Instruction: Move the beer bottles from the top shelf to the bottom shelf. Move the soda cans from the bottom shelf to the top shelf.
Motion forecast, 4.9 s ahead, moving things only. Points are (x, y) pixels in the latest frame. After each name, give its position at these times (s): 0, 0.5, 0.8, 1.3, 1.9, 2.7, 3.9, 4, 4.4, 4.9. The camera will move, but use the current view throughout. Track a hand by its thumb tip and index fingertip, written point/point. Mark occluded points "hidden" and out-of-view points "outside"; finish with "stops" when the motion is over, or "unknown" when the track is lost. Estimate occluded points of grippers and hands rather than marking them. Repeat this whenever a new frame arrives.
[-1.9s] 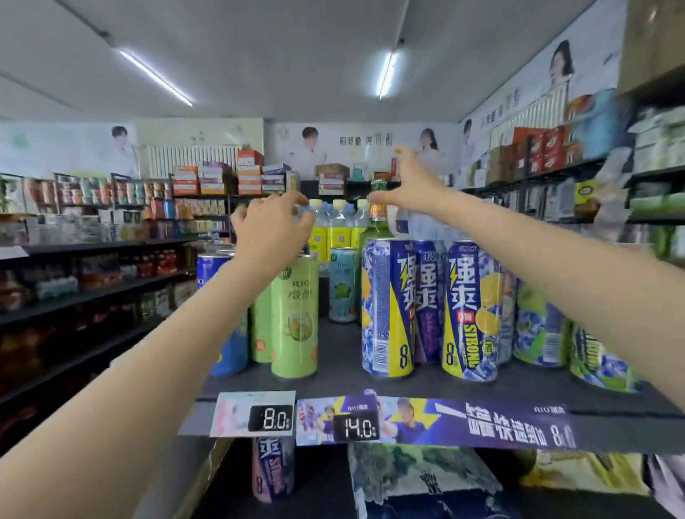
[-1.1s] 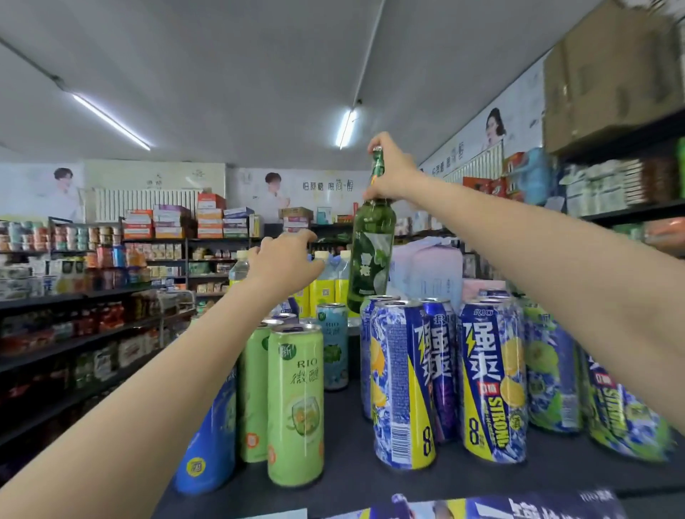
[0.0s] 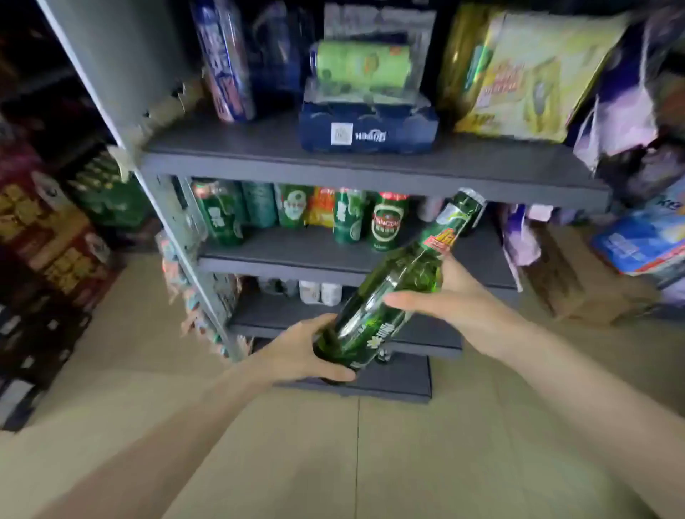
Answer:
green glass beer bottle: (391, 294) (398, 388) (413, 385) (409, 354) (408, 343) (398, 355) stops
brown beer bottle with blue cap: hidden hidden hidden hidden hidden hidden (467, 200) (467, 200) (459, 255) (379, 365)
left hand: (361, 380)/(358, 329) (368, 421)/(373, 387) (360, 398)/(364, 373) (355, 375)/(361, 357) (352, 373)/(357, 354) (344, 351)/(344, 335) (396, 292)/(392, 265) (396, 294)/(392, 265) (384, 295)/(387, 272) (305, 358)/(307, 341)
right hand: (379, 300)/(390, 254) (376, 403)/(393, 382) (396, 398)/(412, 380) (396, 361)/(412, 351) (396, 348)/(416, 334) (385, 342)/(394, 329) (446, 207)/(480, 195) (446, 207)/(481, 194) (443, 265)/(473, 236) (381, 386)/(400, 348)

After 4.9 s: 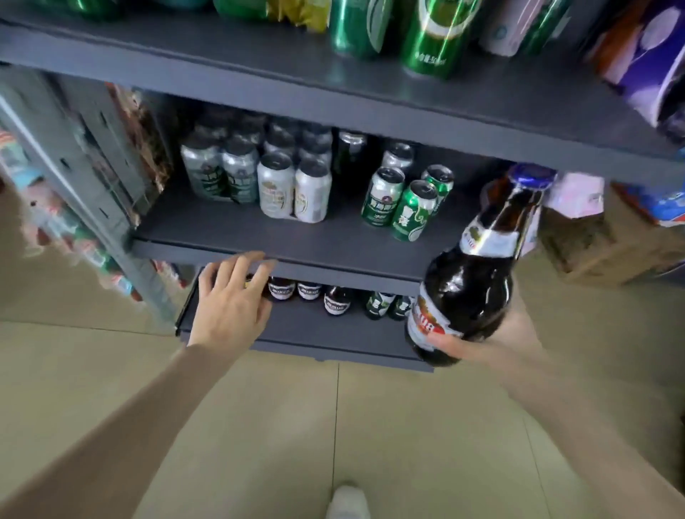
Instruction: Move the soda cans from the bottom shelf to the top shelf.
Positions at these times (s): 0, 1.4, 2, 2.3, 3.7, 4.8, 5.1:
green glass beer bottle: (402, 307) (402, 307) (408, 298) (413, 291) (412, 323) stops
brown beer bottle with blue cap: (473, 278) (300, 310) (305, 308) stops
pink RIO peach can: (512, 24) (512, 24) (512, 24) (512, 24) (512, 24) outside (579, 7)
left hand: (260, 293)/(265, 264) (244, 338)/(246, 312) (288, 343)/(294, 318) (308, 333)/(315, 312) (340, 238)/(360, 214) (386, 19)/outside (393, 13)/outside
right hand: (422, 345)/(456, 272) (295, 318)/(316, 296) (379, 320)/(401, 316) (391, 308)/(414, 301) (459, 226)/(488, 204) outside outside

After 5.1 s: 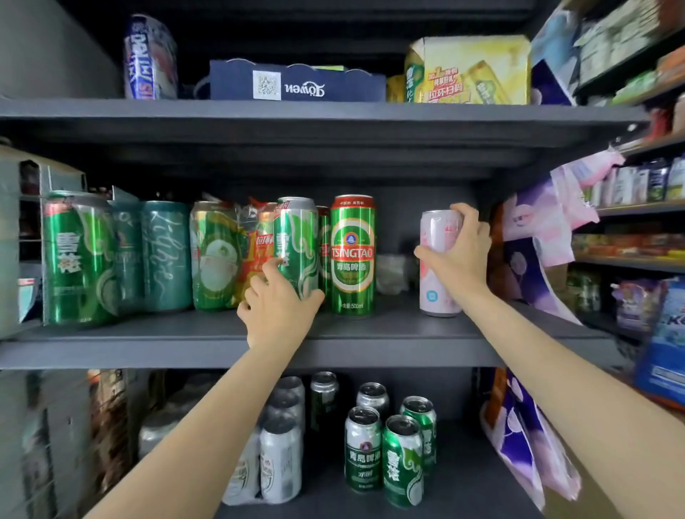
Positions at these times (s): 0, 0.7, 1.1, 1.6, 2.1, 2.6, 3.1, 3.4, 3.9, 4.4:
pink RIO peach can: (440, 262) (397, 262) (389, 261) (389, 261) (389, 261) (389, 261) (389, 261) (392, 257) (418, 258) (368, 440)
short green and silver Tsingtao can: (441, 251) (441, 251) (432, 263) (461, 262) (423, 488) (392, 485) (397, 489) stops
left hand: (315, 288)/(274, 259) (322, 268)/(284, 242) (367, 269)/(335, 221) (363, 273)/(340, 228) (268, 348)/(261, 332) (270, 355)/(264, 340) (265, 349)/(262, 314) (265, 348)/(264, 313) (263, 362)/(268, 317) (221, 423)/(233, 358)
right hand: (420, 248)/(452, 208) (377, 252)/(401, 214) (420, 255)/(435, 218) (442, 269)/(465, 218) outside/(407, 456) (375, 491)/(380, 433) (368, 289)/(381, 237) (386, 264)/(395, 208) (395, 269)/(423, 201) (340, 475)/(353, 358)

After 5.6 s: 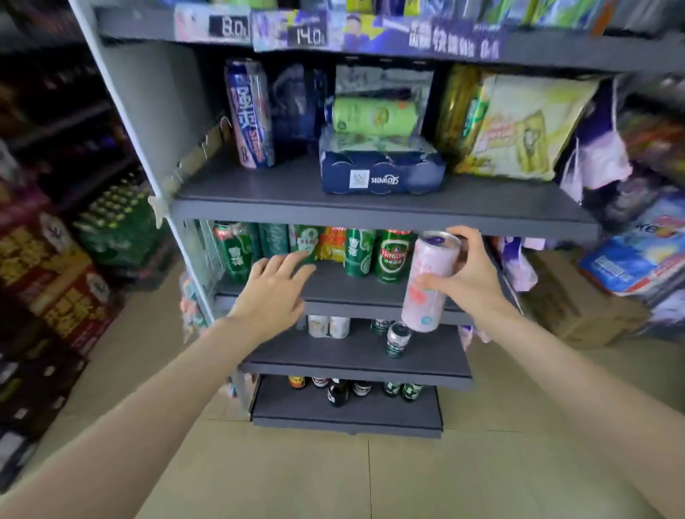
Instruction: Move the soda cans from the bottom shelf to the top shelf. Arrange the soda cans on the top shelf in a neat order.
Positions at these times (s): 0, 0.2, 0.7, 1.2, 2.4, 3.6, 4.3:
pink RIO peach can: (430, 281) (466, 213) (463, 65) outside outside outside outside
left hand: (298, 297)/(308, 260) (290, 246)/(290, 214) (308, 131)/(314, 97) (212, 8)/outside outside outside outside
right hand: (416, 280)/(442, 232) (449, 212)/(489, 157) (429, 106)/(469, 0) outside outside outside outside

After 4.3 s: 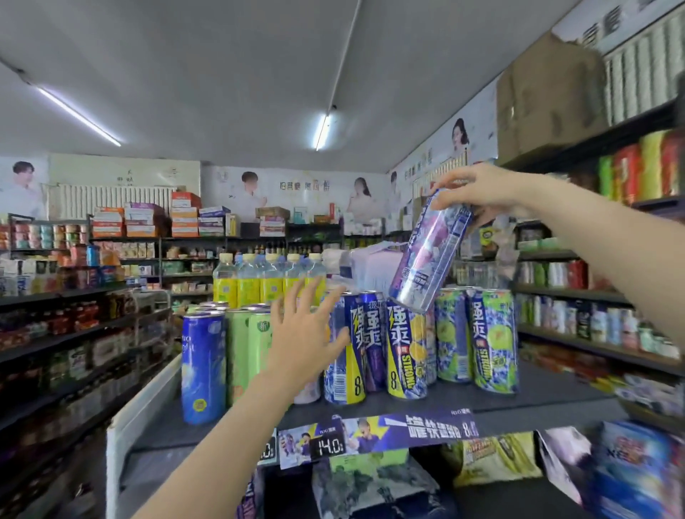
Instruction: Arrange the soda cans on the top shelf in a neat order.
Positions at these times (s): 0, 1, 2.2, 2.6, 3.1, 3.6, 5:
pink RIO peach can: (308, 390) (308, 390) (308, 390) (308, 390) (306, 356) (305, 356) (294, 350)
purple grape Strong can: (430, 251) (452, 341) stops
light green RIO can: (260, 348) (260, 348) (260, 348) (260, 348) (260, 348) (269, 363) (235, 380)
blue RIO Light can: (203, 366) (203, 366) (203, 366) (209, 347) (198, 351) (187, 364) (187, 364)
left hand: (350, 325)/(343, 283) (361, 372)/(335, 307) (334, 372)/(319, 323) (230, 363)/(213, 314) (216, 374)/(203, 318) (279, 333)/(266, 320) (247, 332)/(247, 307)
right hand: (431, 206)/(429, 198) (408, 348)/(397, 288) (363, 339)/(356, 282) (303, 344)/(290, 293) (294, 386)/(301, 325) (292, 351)/(304, 316) (320, 318)/(322, 300)

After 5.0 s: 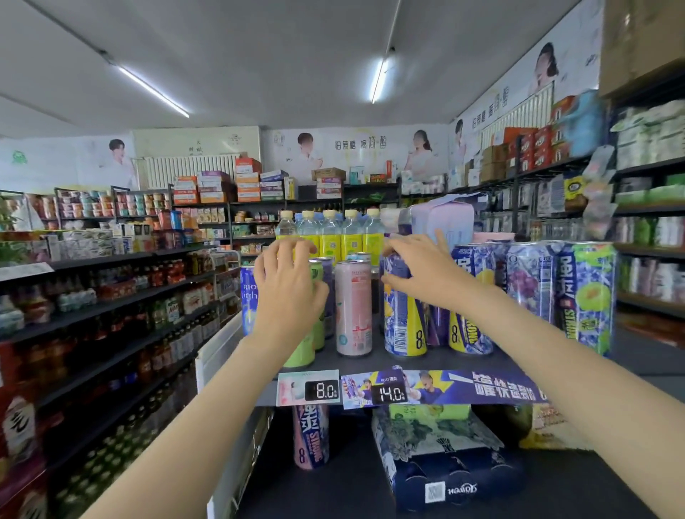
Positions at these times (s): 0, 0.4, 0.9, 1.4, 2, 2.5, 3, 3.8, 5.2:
purple grape Strong can: (531, 289) (531, 289) (579, 296) (546, 302) (551, 299) (545, 305) (556, 301) (539, 287) (447, 319)
green apple Strong can: (588, 297) (594, 302) (627, 294) (616, 281) (623, 278) (623, 278) hidden hidden hidden
green apple Strong can: hidden hidden (521, 290) (521, 290) (521, 290) (515, 292) (514, 290) (460, 278) (460, 278)
red and silver Strong can: hidden (490, 293) (490, 293) (490, 293) (490, 293) (490, 293) (490, 293) (488, 292) (601, 303)
left hand: (309, 282)/(309, 257) (436, 259)/(423, 242) (584, 242)/(536, 239) (545, 276)/(529, 244) (552, 286)/(544, 239) (558, 288)/(532, 238) (574, 285)/(547, 241) (555, 266)/(530, 215) (509, 269)/(473, 240)
right hand: (380, 270)/(383, 253) (553, 233)/(551, 221) (595, 279)/(582, 238) (574, 267)/(574, 239) (570, 228)/(543, 216) (610, 272)/(586, 230) (591, 266)/(591, 237) (532, 271)/(506, 230) (580, 270)/(582, 230)

